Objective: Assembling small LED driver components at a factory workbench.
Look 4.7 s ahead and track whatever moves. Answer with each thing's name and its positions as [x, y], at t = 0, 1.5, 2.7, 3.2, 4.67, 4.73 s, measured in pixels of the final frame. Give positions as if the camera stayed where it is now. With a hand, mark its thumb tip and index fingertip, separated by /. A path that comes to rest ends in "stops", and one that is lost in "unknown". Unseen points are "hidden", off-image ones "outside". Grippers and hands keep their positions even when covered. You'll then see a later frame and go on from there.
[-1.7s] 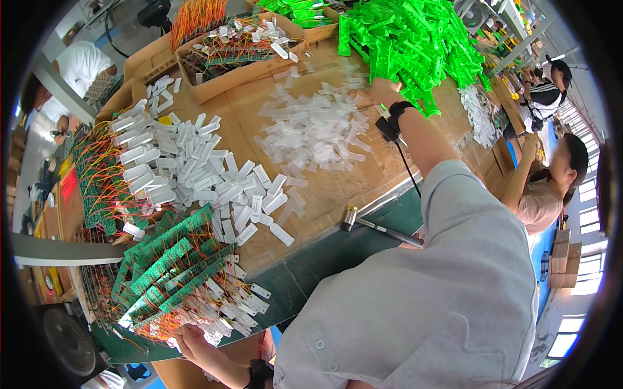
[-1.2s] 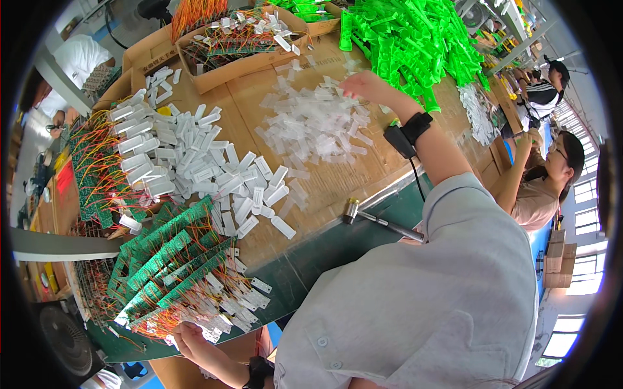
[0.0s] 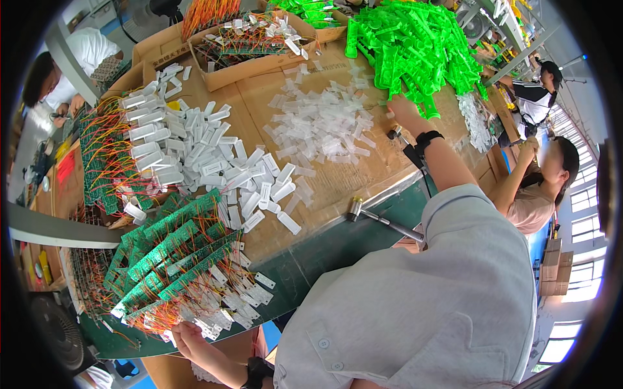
left hand: [180, 325]/[190, 333] [181, 311]/[189, 317] [178, 312]/[187, 317] [178, 314]/[187, 319] [168, 310]/[170, 314] [169, 305]/[166, 308]
right hand: [392, 118]/[391, 110] [347, 86]/[350, 85] [351, 67]/[352, 66] [337, 74]/[339, 76] [297, 111]/[296, 107] [300, 116]/[302, 111]

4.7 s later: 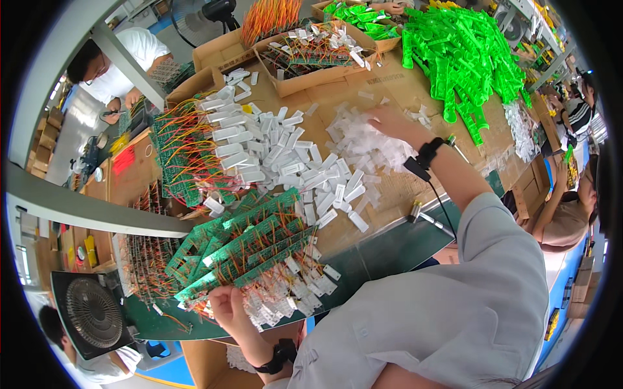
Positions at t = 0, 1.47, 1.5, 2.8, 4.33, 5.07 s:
green circuit board strip with wired LED tabs: hidden [245, 279] [244, 283] [357, 233] [369, 262] [369, 262]
left hand: [235, 290]/[233, 293] [261, 272]/[256, 266] [259, 273]/[254, 268] [346, 255]/[343, 246] unknown
right hand: [366, 122]/[367, 118] [409, 239]/[413, 242] [408, 239]/[412, 242] [407, 236]/[409, 239] unknown

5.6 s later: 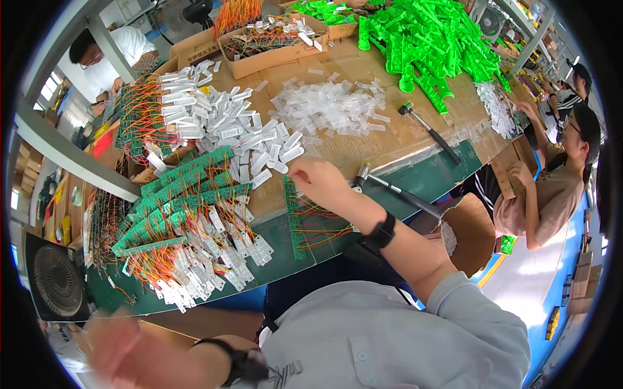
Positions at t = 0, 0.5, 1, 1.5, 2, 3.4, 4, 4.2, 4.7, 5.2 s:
white oblong plastic cover: [278, 166] [283, 169] [373, 220] [350, 224] [346, 222] [343, 230] [352, 222] stops
white oblong plastic cover: [261, 179] [261, 179] [261, 179] [261, 179] [261, 179] hidden [293, 171] [289, 173] [320, 177] [344, 158]
left hand: [128, 388]/[117, 358] [297, 234]/[286, 225] [336, 243]/[331, 234] [327, 228]/[317, 231] [327, 224]/[314, 228] [296, 176]/[283, 173] [295, 180]/[288, 173] [287, 172]/[284, 166] [314, 183]/[312, 175] [304, 182]/[301, 175]
right hand: [294, 178]/[293, 175] [291, 177]/[291, 166] [369, 226]/[371, 213] [347, 235]/[345, 219] [340, 235]/[338, 221] [340, 233]/[336, 228] [341, 226]/[340, 222] [341, 221]/[342, 218] [317, 178]/[317, 171] [342, 158]/[345, 151]

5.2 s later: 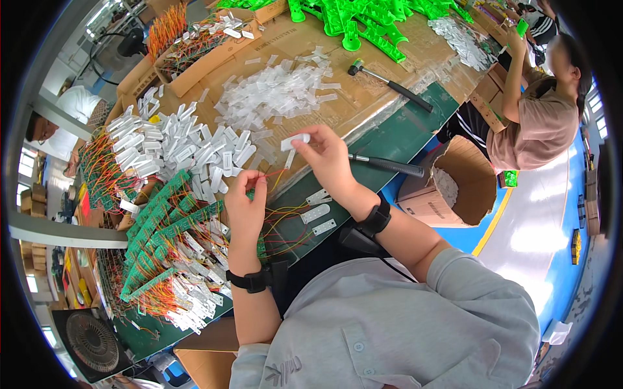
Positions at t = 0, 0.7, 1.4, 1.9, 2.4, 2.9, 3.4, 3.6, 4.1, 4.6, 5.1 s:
white oblong plastic cover: [295, 142] [288, 160] [285, 164] [285, 166] [286, 162] [282, 165] [281, 170] [284, 179] [287, 176] [300, 173] [300, 173]
white oblong plastic cover: hidden hidden hidden hidden hidden hidden hidden hidden [232, 162] [206, 155] [334, 179]
left hand: [264, 179]/[259, 173] [280, 175]/[272, 187] [283, 175]/[273, 191] [283, 174]/[273, 190] [282, 176]/[270, 186] [265, 173]/[262, 175] [258, 170]/[259, 173] [264, 172]/[260, 172] [232, 167]/[222, 165] [212, 166]/[206, 165] [306, 203]/[304, 194]
right hand: [291, 143]/[294, 134] [283, 159]/[273, 144] [288, 154]/[277, 151] [286, 156]/[277, 154] [289, 163]/[287, 156] [288, 164]/[285, 160] [289, 165]/[285, 163] [291, 176]/[286, 174] [291, 173]/[288, 170] [306, 157]/[304, 152] [339, 174]/[340, 168]

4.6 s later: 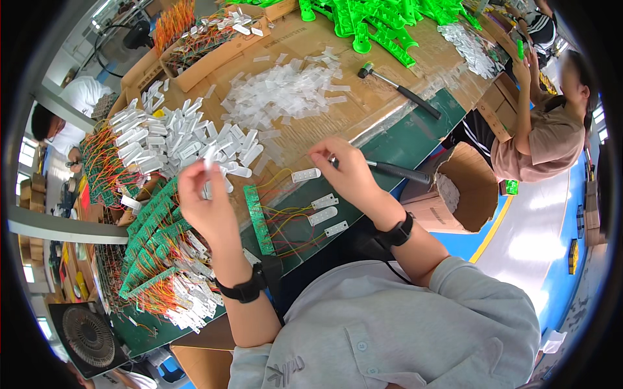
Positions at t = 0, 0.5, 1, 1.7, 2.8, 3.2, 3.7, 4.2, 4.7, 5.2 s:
white oblong plastic cover: [210, 156] [339, 183] [343, 178] [316, 200] [310, 199] [309, 196] [311, 189] [309, 196] [309, 194] [321, 199]
left hand: [216, 167]/[209, 166] [310, 207]/[309, 197] [300, 197]/[297, 197] [312, 206]/[301, 207] [302, 206]/[295, 202] [302, 206]/[293, 203] [296, 205]/[288, 190] [264, 197]/[260, 190] [249, 208]/[251, 202] [288, 198]/[287, 189]
right hand: [312, 160]/[310, 155] [345, 178]/[346, 172] [349, 164]/[344, 163] [307, 176]/[300, 189] [315, 190]/[305, 198] [309, 196]/[305, 193] [312, 188]/[314, 185] [311, 195]/[313, 188] [316, 188]/[319, 186] [324, 197]/[328, 192]

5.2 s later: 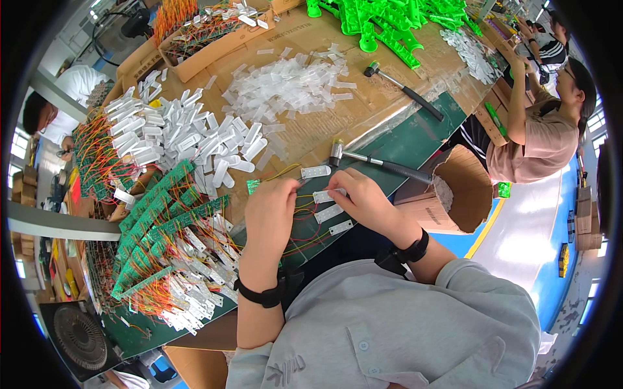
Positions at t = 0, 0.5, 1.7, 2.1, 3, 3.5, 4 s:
white oblong plastic cover: [327, 195] [317, 213] [324, 200] stops
white oblong plastic cover: hidden hidden [250, 135] [318, 166] [298, 192] [290, 181] [316, 189]
left hand: [294, 193]/[293, 184] [311, 202]/[305, 196] [258, 196]/[262, 201] [275, 189]/[273, 194] [292, 200]/[282, 202] [283, 200]/[273, 189] [266, 186]/[268, 189]
right hand: [331, 194]/[334, 188] [328, 212]/[332, 205] [252, 139]/[257, 136] [306, 167]/[307, 162] [298, 197]/[293, 190] [297, 179]/[300, 176] [323, 184]/[318, 181]

